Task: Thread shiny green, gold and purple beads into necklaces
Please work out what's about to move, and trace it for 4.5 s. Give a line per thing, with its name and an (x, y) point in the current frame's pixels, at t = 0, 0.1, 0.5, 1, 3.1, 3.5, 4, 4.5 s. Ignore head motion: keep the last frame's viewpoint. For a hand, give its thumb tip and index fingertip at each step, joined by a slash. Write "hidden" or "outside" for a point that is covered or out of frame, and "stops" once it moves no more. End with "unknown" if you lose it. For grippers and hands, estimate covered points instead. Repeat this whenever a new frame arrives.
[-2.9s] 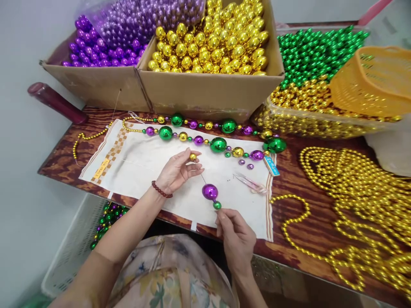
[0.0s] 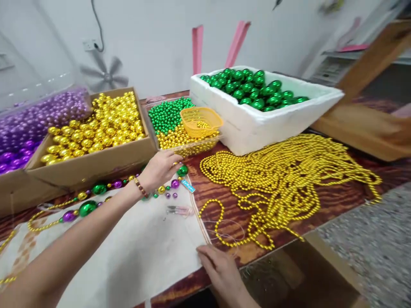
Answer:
large green bead: hidden hidden hidden hidden hidden (195, 100) (204, 89) (156, 210)
left hand: (181, 166)/(181, 165) (187, 153)/(186, 154) (180, 124)/(179, 125) (196, 107)/(195, 105) (192, 109)/(188, 115) (184, 96)/(182, 98) (162, 118)/(162, 121) (144, 204)/(157, 196)

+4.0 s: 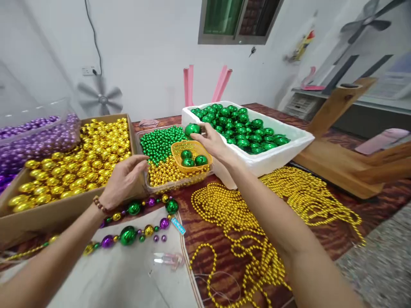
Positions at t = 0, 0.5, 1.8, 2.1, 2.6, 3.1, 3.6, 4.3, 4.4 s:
long beading needle: hidden hidden (160, 298) (137, 307) outside outside outside outside outside
large green bead: (192, 131) (136, 275) outside outside outside outside outside outside outside
left hand: (149, 164)/(150, 161) (120, 272)/(138, 253) outside/(95, 289) outside outside outside outside outside outside
right hand: (190, 138)/(189, 130) (140, 288)/(138, 253) outside outside outside outside outside outside outside

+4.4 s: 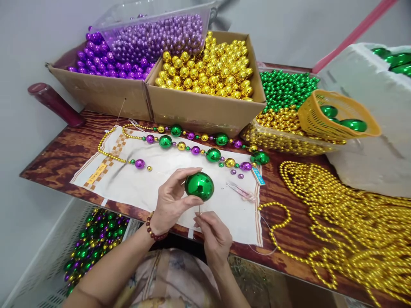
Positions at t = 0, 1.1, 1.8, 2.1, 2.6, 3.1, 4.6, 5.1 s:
long beading needle: (200, 208) (233, 184) (240, 188) (224, 189) (216, 188) (221, 204) hidden hidden
large green bead: (200, 187) (218, 204) (229, 208) (220, 207) (216, 205) (213, 192) hidden (155, 175)
small light purple bead: (233, 172) (233, 172) (223, 169) (218, 168) (210, 165) (220, 176) hidden (174, 171)
left hand: (203, 202)/(198, 171) (220, 187)/(221, 176) (237, 169)/(235, 172) (220, 164)/(222, 165) (210, 161)/(213, 165) (225, 171)/(221, 173) (174, 170)/(172, 171) (195, 67)/(183, 63)
right hand: (198, 218)/(194, 218) (221, 210)/(218, 214) (241, 223)/(237, 229) (235, 222)/(233, 228) (229, 219)/(227, 226) (224, 209)/(221, 212) unknown

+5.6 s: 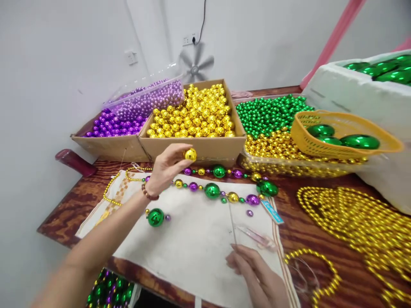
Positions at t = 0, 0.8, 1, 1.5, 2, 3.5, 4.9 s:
long beading needle: hidden (206, 238) (203, 239) (205, 239) (207, 246) (200, 245) (203, 215)
medium gold bead: (191, 155) (189, 207) (188, 206) (192, 209) (194, 219) (185, 217) (204, 232)
left hand: (191, 160)/(192, 146) (187, 212)/(187, 197) (185, 208)/(185, 195) (188, 212)/(190, 200) (189, 222)/(191, 209) (182, 219)/(185, 204) (206, 240)/(204, 222)

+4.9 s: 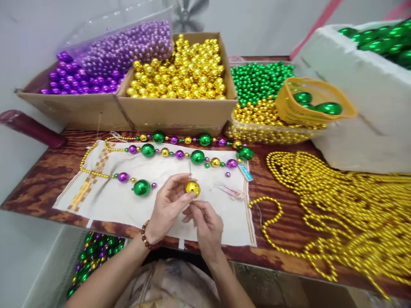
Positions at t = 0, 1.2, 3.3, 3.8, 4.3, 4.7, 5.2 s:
long beading needle: (191, 175) (217, 183) hidden hidden (190, 181) (191, 182) (190, 186)
medium gold bead: (192, 188) (222, 205) hidden hidden (195, 202) (200, 207) (199, 209)
small green bead: (207, 165) (211, 167) hidden hidden (192, 192) (196, 196) (194, 198)
medium purple bead: hidden hidden hidden hidden (147, 116) (178, 157) (182, 163)
left hand: (195, 193)/(193, 180) (211, 166)/(207, 167) (101, 80)/(104, 81) (115, 92)/(115, 87) (141, 109)/(149, 105) (174, 155)/(177, 148) (179, 161)/(183, 155)
right hand: (194, 204)/(189, 205) (227, 219)/(221, 221) unknown

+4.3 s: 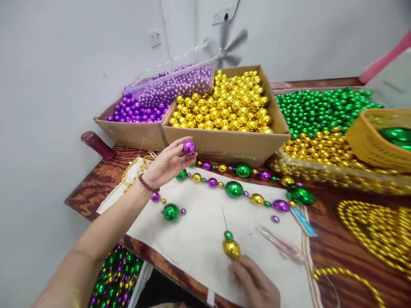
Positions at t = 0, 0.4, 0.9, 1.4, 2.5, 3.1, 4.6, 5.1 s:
long beading needle: (225, 220) (227, 223) (226, 227) (231, 236) (224, 208) hidden hidden outside
medium gold bead: (231, 249) (239, 260) (237, 262) (234, 258) (229, 252) (232, 256) hidden (217, 216)
small green bead: (229, 236) (234, 243) (231, 244) (233, 245) (227, 238) (238, 245) hidden (215, 214)
medium purple bead: (189, 148) (219, 196) (224, 204) (235, 228) (228, 224) (252, 234) (217, 221) (221, 219)
left hand: (186, 143)/(192, 138) (214, 192)/(216, 183) (220, 200)/(223, 192) (232, 230)/(235, 211) (232, 230)/(231, 213) (257, 227)/(259, 229) (214, 222)/(219, 219) (331, 148)/(322, 152)
right hand: (234, 263)/(232, 270) (247, 281)/(240, 282) (244, 282)/(238, 283) (238, 271)/(233, 279) (233, 269)/(227, 273) (261, 259)/(259, 250) unknown

